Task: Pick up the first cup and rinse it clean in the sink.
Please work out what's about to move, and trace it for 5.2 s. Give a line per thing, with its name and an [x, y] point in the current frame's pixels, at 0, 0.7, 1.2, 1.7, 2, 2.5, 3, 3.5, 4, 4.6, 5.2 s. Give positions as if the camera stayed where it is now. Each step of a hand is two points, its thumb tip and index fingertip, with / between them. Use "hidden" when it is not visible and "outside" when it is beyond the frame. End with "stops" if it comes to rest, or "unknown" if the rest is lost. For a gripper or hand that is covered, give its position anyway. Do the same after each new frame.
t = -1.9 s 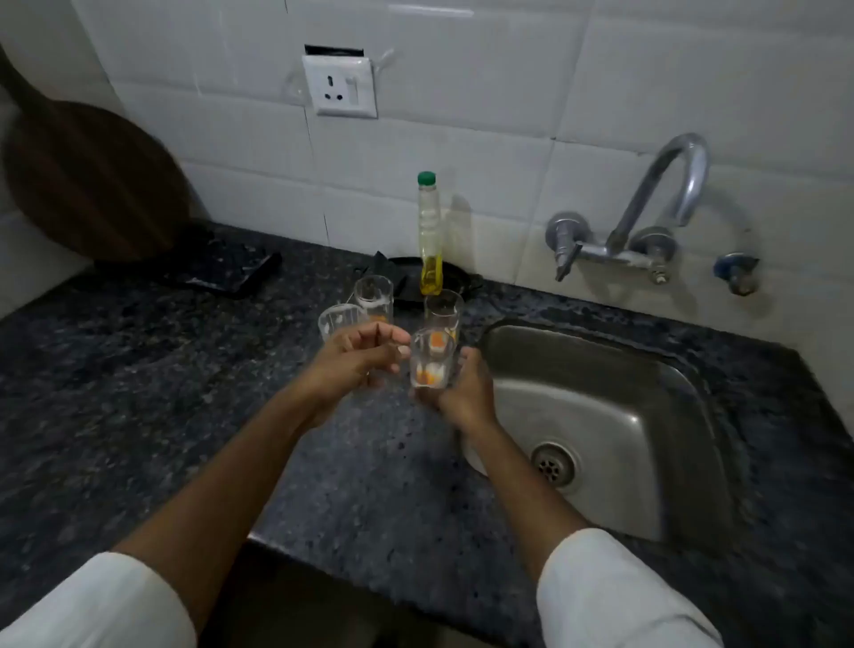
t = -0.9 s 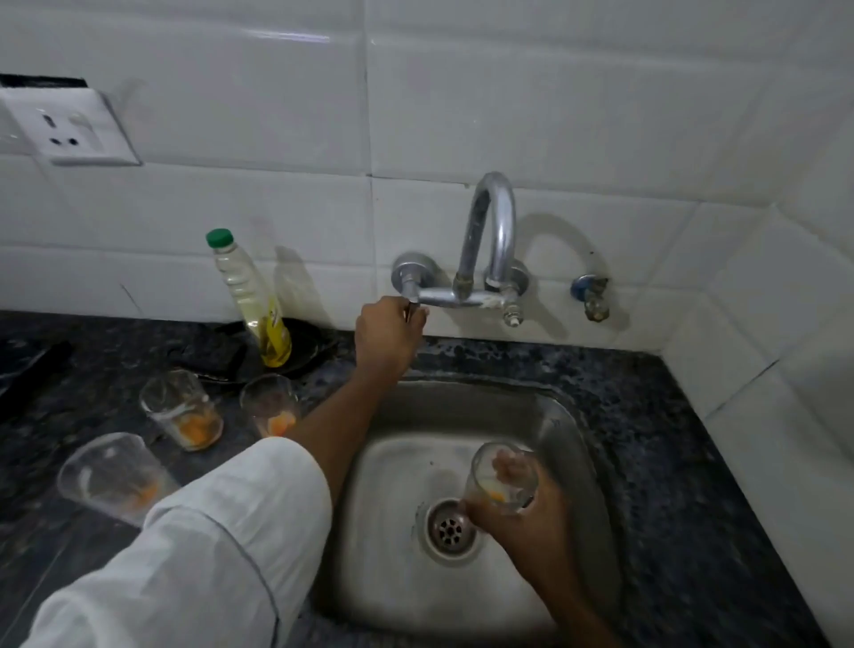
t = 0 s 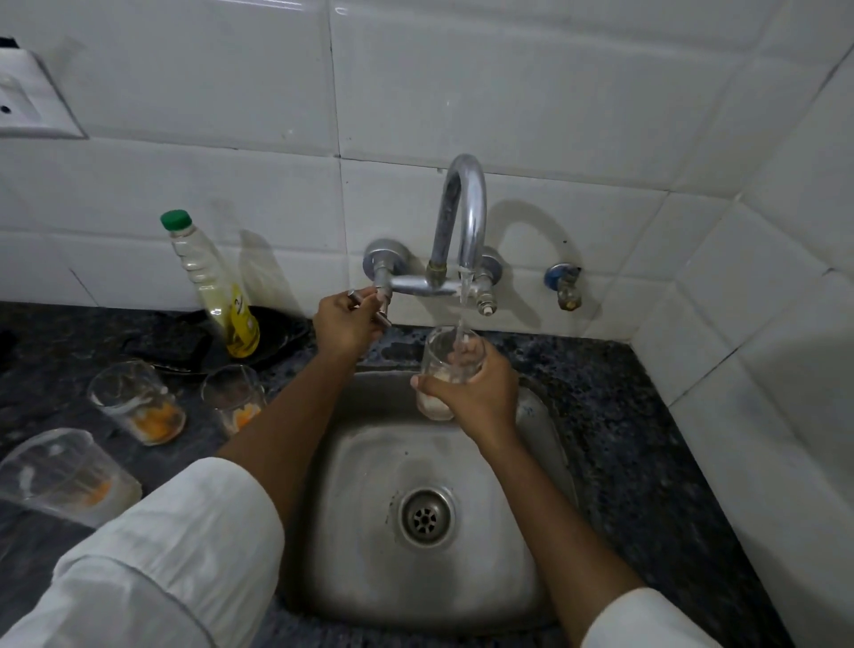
small clear glass cup: [448, 371] [432, 407] [435, 424] [419, 398] [427, 407] [450, 421] [431, 388] [446, 435] [411, 401] [425, 403] [421, 412]
left hand: [378, 291]/[376, 289] [423, 376]/[444, 407] [429, 388]/[445, 407] [425, 389]/[444, 392] [425, 396]/[450, 401] [468, 444]/[448, 391] [436, 361]/[439, 372] [437, 390]/[453, 414] [410, 377]/[438, 391] [417, 380]/[446, 391] [405, 396]/[435, 400]
right hand: [412, 382]/[448, 351] [423, 437]/[433, 433] [444, 446]/[432, 440] [420, 421]/[408, 394] [411, 426]/[404, 405] [450, 426]/[433, 419] [430, 413]/[427, 398] [451, 461]/[427, 432] [412, 406]/[397, 403] [426, 407]/[418, 409] [419, 411]/[410, 415]

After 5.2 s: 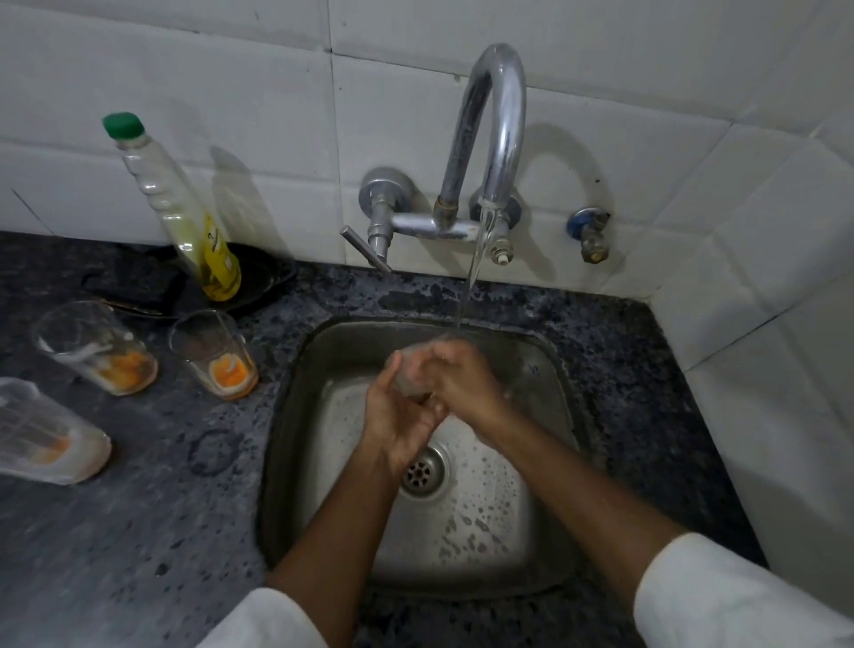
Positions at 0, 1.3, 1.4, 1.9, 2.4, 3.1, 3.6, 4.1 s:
small clear glass cup: [422, 370] [440, 375] [442, 389] [435, 372] [430, 362] [444, 347] [431, 371] [433, 384]
left hand: [404, 352]/[438, 357] [464, 419]/[449, 370] [464, 422]/[471, 375] [458, 390]/[455, 347] [462, 382]/[465, 351] [475, 375]/[450, 338] [462, 390]/[451, 356] [459, 407]/[467, 365]
right hand: [420, 370]/[410, 373] [464, 369]/[453, 377] [464, 360]/[452, 364] [451, 343]/[442, 346] [445, 325]/[441, 337] [457, 348]/[455, 354] [449, 366]/[439, 367] [442, 351]/[443, 365]

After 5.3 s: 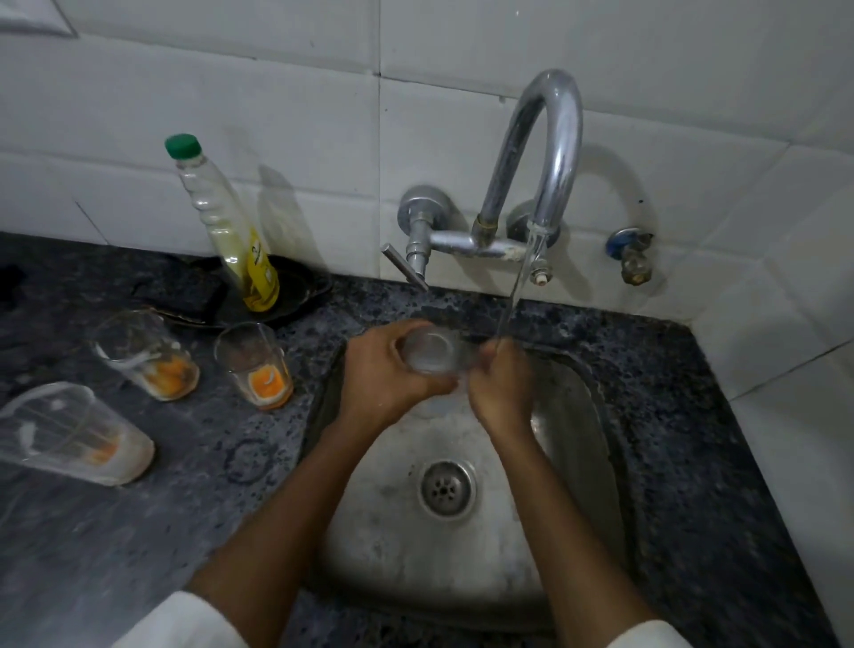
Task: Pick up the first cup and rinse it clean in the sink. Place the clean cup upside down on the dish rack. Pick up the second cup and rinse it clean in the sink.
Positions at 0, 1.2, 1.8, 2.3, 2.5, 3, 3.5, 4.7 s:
small clear glass cup: [434, 363] [395, 431] outside outside outside outside outside hidden
tall ribbed clear cup: [77, 434] [77, 434] [77, 434] [77, 434] [77, 434] [77, 434] [77, 434] [480, 452]
left hand: [457, 381]/[446, 335] [339, 440]/[334, 372] outside outside outside outside outside [431, 279]/[400, 270]
right hand: [476, 363]/[477, 361] [343, 473]/[392, 420] outside outside outside outside outside/[14, 346] [418, 496]/[475, 445]

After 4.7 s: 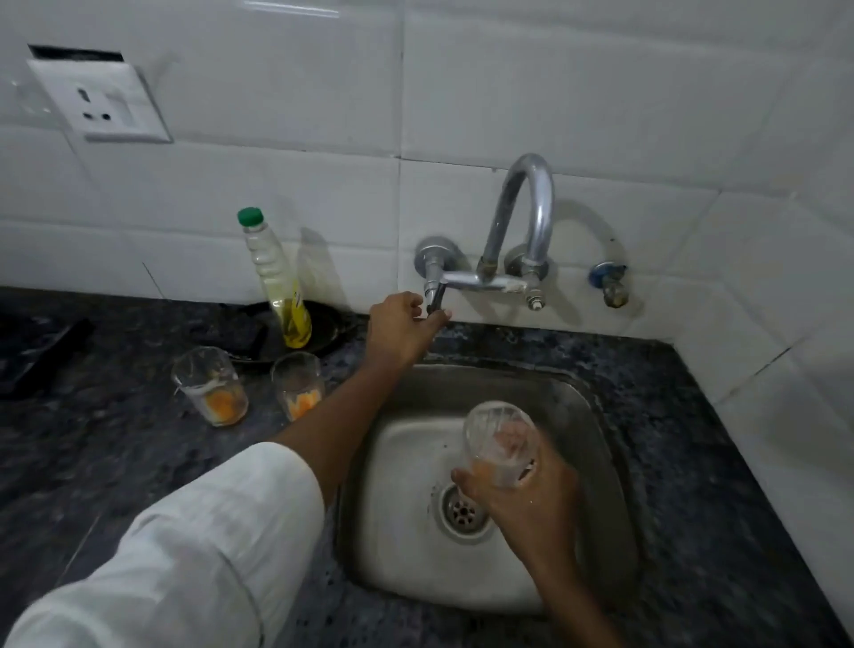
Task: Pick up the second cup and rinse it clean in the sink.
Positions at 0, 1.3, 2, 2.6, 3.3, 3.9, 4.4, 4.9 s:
tall ribbed clear cup: [499, 446] [497, 380] [482, 379] [483, 403] [496, 404] [470, 409] [495, 432] [498, 406]
left hand: [450, 307]/[422, 302] [461, 359]/[494, 382] [459, 352]/[489, 368] [476, 372]/[493, 387] [494, 379]/[502, 399] [479, 384]/[487, 394] [518, 445]/[503, 396] [481, 386]/[504, 404]
right hand: [453, 479]/[496, 436] [463, 381]/[506, 361] [475, 393]/[465, 391] [493, 431]/[471, 410] [481, 426]/[474, 392] [467, 428]/[456, 394] [504, 446]/[477, 438] [480, 412]/[466, 402]

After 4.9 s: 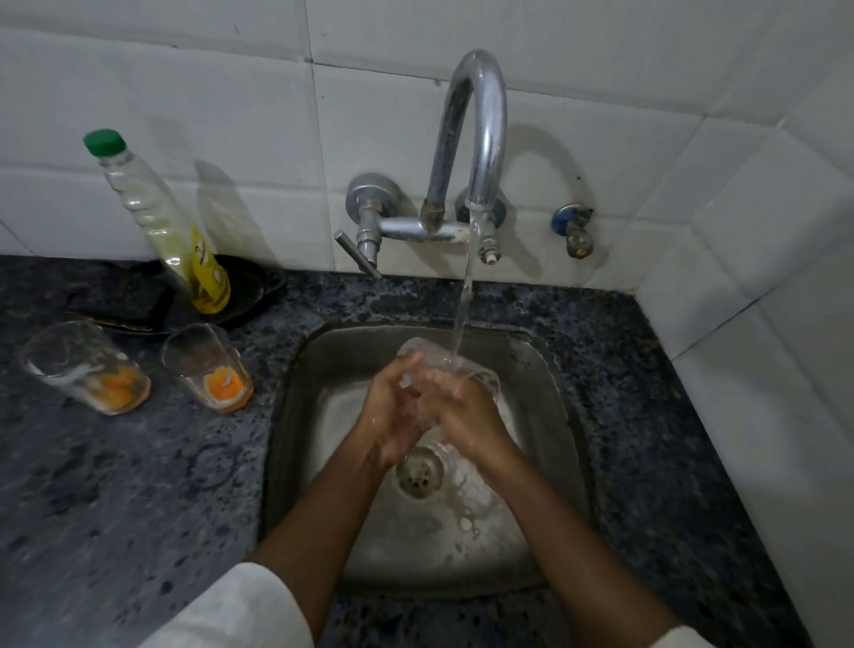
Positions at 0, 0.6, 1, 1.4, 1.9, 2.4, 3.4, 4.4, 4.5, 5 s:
tall ribbed clear cup: [447, 374] [438, 373] [416, 368] [416, 387] [430, 397] [417, 433] [423, 424] [431, 376] [437, 367] [446, 368]
left hand: [426, 355]/[452, 374] [425, 357]/[447, 376] [407, 352]/[436, 368] [406, 367]/[430, 383] [408, 375]/[439, 392] [412, 404]/[438, 397] [444, 434]/[462, 397] [460, 401]/[454, 368] [468, 383]/[442, 350] [474, 395]/[448, 355]
right hand: [423, 386]/[408, 374] [404, 411]/[398, 391] [410, 388]/[388, 365] [403, 404]/[399, 406] [400, 424]/[386, 413] [435, 397]/[437, 409] [437, 382]/[427, 394] [436, 365]/[433, 378] [443, 360]/[434, 370] [447, 351]/[446, 370]

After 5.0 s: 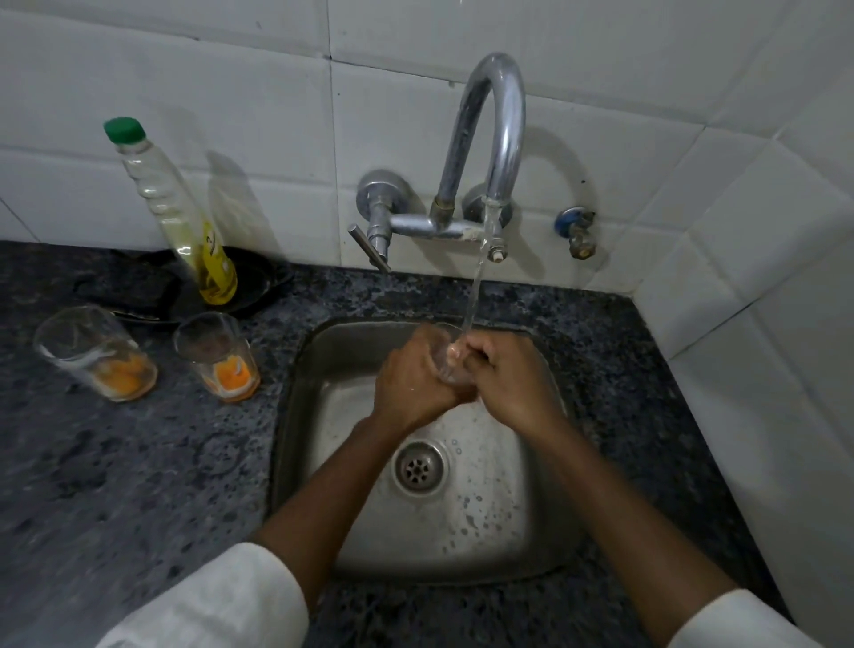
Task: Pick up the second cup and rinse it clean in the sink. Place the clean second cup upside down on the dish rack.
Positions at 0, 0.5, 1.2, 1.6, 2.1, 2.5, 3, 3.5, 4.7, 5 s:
tall ribbed clear cup: [454, 361] [433, 381] [454, 397] [444, 380] [416, 417] [407, 436] [403, 431] [211, 416] outside outside
chrome faucet lever handle: [368, 249] [368, 249] [368, 249] [368, 249] [367, 259] [392, 231] [375, 256] [375, 256] hidden hidden
left hand: [480, 388]/[454, 349] [463, 409]/[466, 365] [443, 428]/[448, 386] [453, 378]/[432, 326] [346, 231]/[356, 245] [423, 242]/[438, 233] [351, 350]/[358, 325] [28, 426]/[45, 383] outside outside
right hand: [456, 344]/[454, 363] [451, 347]/[453, 369] [476, 402]/[470, 401] [401, 404]/[443, 363] [387, 422]/[413, 401] [372, 441]/[408, 403] [352, 461]/[398, 399] [142, 465]/[200, 371] outside outside

